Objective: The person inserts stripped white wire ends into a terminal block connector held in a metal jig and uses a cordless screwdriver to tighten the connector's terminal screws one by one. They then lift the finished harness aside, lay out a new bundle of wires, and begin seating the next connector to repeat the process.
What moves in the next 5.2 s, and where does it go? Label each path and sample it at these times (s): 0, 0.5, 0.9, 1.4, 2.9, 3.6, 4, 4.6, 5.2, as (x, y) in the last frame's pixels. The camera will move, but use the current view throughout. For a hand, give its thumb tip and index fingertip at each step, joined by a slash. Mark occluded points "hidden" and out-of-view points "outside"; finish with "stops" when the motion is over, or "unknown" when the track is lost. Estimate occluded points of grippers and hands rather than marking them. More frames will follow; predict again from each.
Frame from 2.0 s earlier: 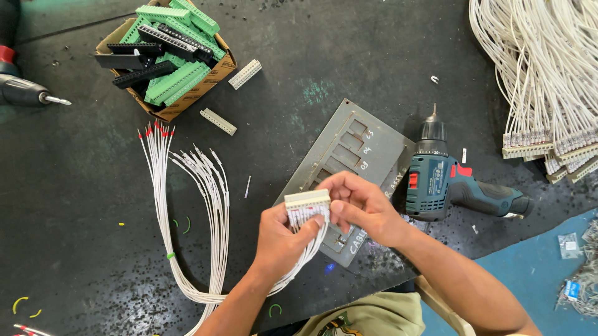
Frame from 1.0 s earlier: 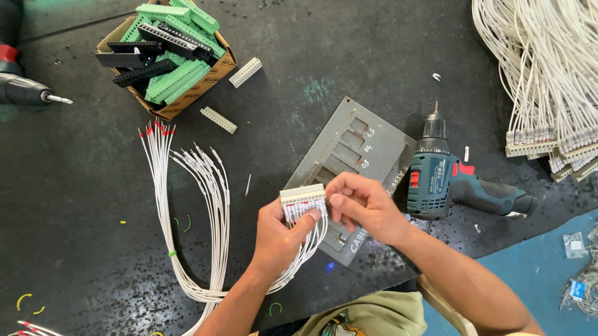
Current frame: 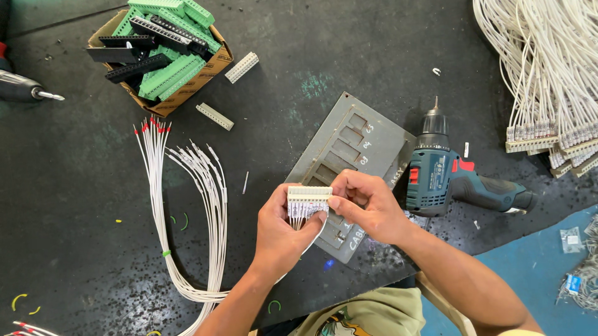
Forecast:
white wire harness with green tie and cream connector: (201, 295) (201, 295) (201, 296) (200, 295) (255, 254) (283, 252) outside hidden hidden
white wire bundle with yellow tie and red tips: (206, 309) (206, 309) (206, 309) (206, 309) (206, 309) hidden hidden (173, 308) (187, 287)
teal cordless screwdriver: (437, 177) (437, 177) (437, 177) (437, 177) (437, 177) (437, 177) (437, 177) (427, 169) (448, 151)
left hand: (324, 213)/(310, 194) (324, 218)/(312, 190) (322, 220)/(315, 191) (326, 215)/(314, 182) (270, 261)/(252, 257) (280, 254)/(275, 257) outside (203, 260)/(181, 254) (205, 266)/(193, 274)
right hand: (333, 204)/(336, 203) (334, 200)/(337, 203) (339, 190)/(341, 206) (331, 202)/(325, 193) (337, 255)/(340, 240) (438, 254)/(439, 244) outside (449, 203)/(463, 168) (452, 192)/(473, 169)

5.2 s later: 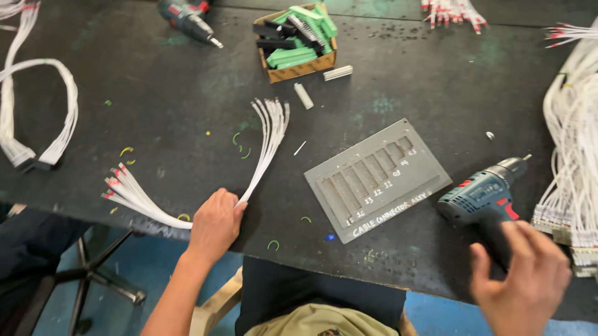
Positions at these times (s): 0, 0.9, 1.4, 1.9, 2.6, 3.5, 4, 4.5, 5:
white wire bundle with yellow tie and red tips: (220, 217) (229, 210) (237, 210) (235, 206) (226, 211) (223, 213) (257, 226) (230, 204) (229, 201)
cream terminal block connector: (304, 95) (304, 95) (302, 62) (280, 38) stops
cream terminal block connector: (337, 73) (337, 73) (337, 73) (337, 73) (365, 154) (363, 169) (368, 176) stops
left hand: (243, 204)/(233, 204) (261, 198)/(254, 188) (266, 199)/(259, 191) (263, 197)/(256, 190) (256, 197)/(252, 191) (249, 197)/(251, 187) (252, 223)/(245, 217) (320, 207)/(327, 199) (351, 196)/(351, 193)
right hand: (472, 243)/(499, 226) (320, 135)/(326, 123) (318, 72)/(322, 68) (327, 33)/(324, 27) (370, 165)/(374, 156) (356, 188)/(364, 175) (373, 205)/(358, 214) (325, 215)/(315, 206) (314, 241)/(307, 222)

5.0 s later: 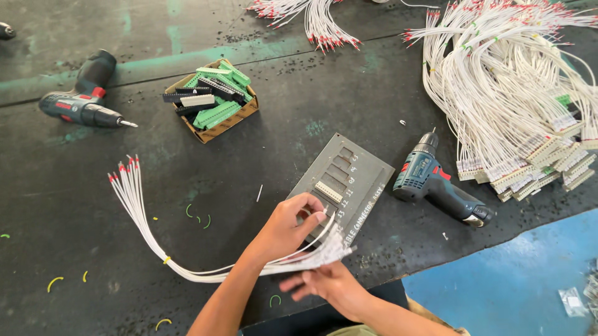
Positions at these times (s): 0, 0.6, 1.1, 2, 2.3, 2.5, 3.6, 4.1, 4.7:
teal cordless screwdriver: (422, 176) (422, 176) (422, 176) (422, 176) (422, 176) (422, 176) (468, 213) (428, 225) (410, 222)
left hand: (322, 216)/(320, 213) (326, 234)/(323, 229) (331, 241)/(325, 234) (334, 241)/(327, 238) (328, 241)/(324, 239) (326, 239)/(324, 237) (327, 226)/(321, 229) stops
right hand: (307, 273)/(292, 259) (353, 249)/(354, 250) (343, 232)/(344, 235) (348, 232)/(349, 236) (356, 225)/(349, 228) (377, 220)/(372, 220) (438, 237)/(441, 226) (416, 249)/(415, 237) (407, 248)/(402, 236)

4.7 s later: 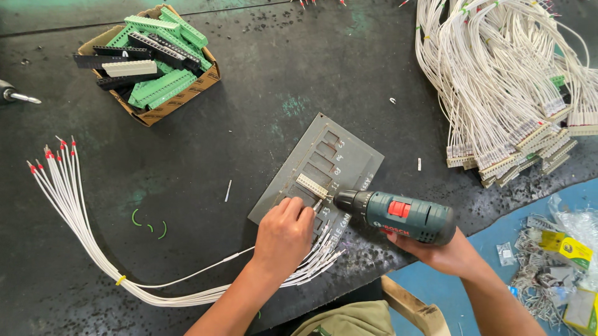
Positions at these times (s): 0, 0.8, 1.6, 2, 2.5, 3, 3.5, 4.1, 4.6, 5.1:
teal cordless screwdriver: (399, 214) (374, 207) (397, 198) (398, 197) (402, 201) stops
left hand: (310, 218)/(306, 223) (307, 216)/(307, 213) (324, 232)/(310, 214) (321, 243)/(312, 233) (316, 232)/(311, 229) (315, 232)/(314, 232) (313, 225)/(308, 225) (301, 218)/(296, 219) (301, 218)/(298, 220) (305, 213)/(303, 213)
right hand: (393, 240)/(388, 227) (397, 217)/(395, 196) (388, 225)/(384, 209) (388, 220)/(389, 203) (394, 224)/(393, 201) (391, 221)/(389, 202) (390, 222)/(388, 201) (392, 222)/(388, 201) (393, 224)/(388, 202) (393, 226)/(391, 211)

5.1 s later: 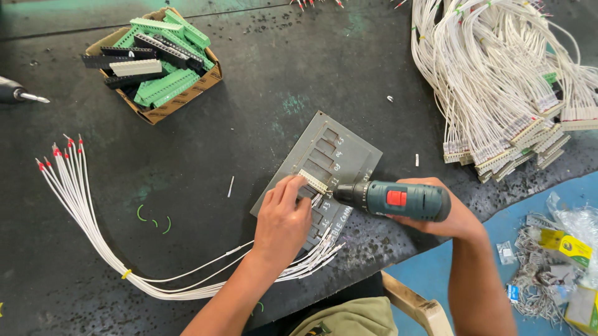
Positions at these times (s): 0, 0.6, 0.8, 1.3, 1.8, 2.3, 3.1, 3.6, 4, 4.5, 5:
teal cordless screwdriver: (397, 200) (398, 199) (394, 199) (368, 196) (378, 192) (392, 198) (393, 205) (393, 207) (394, 210) (398, 210) (399, 210)
left hand: (306, 208)/(304, 208) (308, 206)/(306, 206) (309, 205)/(306, 205) (308, 207)/(306, 206) (310, 214)/(311, 205) (321, 254)/(311, 251) (316, 232)/(310, 228) (303, 210)/(300, 211) stops
right hand: (391, 221)/(389, 207) (391, 225)/(390, 210) (390, 224)/(389, 213) (398, 207)/(384, 183) (402, 208)/(390, 188) (392, 215)/(387, 196) (396, 214)/(384, 192) (399, 217)/(384, 194) stops

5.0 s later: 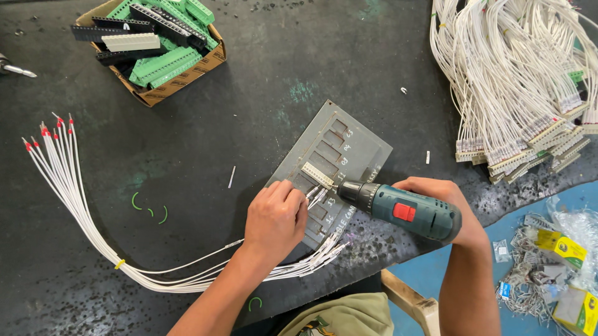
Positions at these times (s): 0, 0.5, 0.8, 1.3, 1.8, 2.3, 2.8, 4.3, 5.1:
teal cordless screwdriver: (406, 209) (405, 210) (407, 198) (404, 194) (386, 188) (370, 176) (397, 183) (398, 190) (398, 192)
left hand: (304, 202)/(297, 206) (309, 202)/(305, 205) (309, 199)/(305, 200) (308, 200)/(304, 201) (309, 203)/(304, 204) (308, 202)/(304, 204) (326, 254)/(316, 245) (311, 223)/(315, 224) (308, 222)/(315, 221)
right hand: (403, 216)/(393, 195) (405, 219)/(394, 198) (396, 223)/(399, 208) (393, 220)/(394, 206) (410, 205)/(400, 182) (401, 197)/(396, 178) (390, 206)/(386, 192) (390, 212)/(389, 193) (390, 212)/(389, 193)

